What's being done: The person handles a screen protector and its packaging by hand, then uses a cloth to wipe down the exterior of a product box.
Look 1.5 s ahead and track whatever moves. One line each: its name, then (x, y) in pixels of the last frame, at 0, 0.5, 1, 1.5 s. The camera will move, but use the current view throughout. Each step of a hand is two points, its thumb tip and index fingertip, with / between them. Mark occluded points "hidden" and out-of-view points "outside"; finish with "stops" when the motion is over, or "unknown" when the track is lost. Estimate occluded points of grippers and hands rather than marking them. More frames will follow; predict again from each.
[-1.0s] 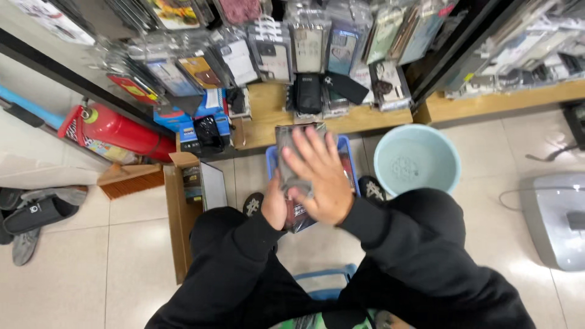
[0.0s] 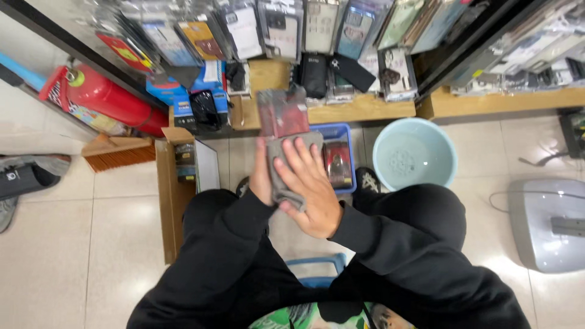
red and clear product box: (284, 128) (317, 172) (284, 135) (304, 162)
gray cleaning cloth: (285, 169) (340, 123) (276, 175) (341, 125)
left hand: (274, 123)/(293, 116) (312, 164)/(311, 134) (275, 131)/(286, 120) (288, 146)/(287, 132)
right hand: (280, 206)/(275, 158) (356, 102)/(335, 89) (293, 221)/(269, 186) (357, 129)/(339, 117)

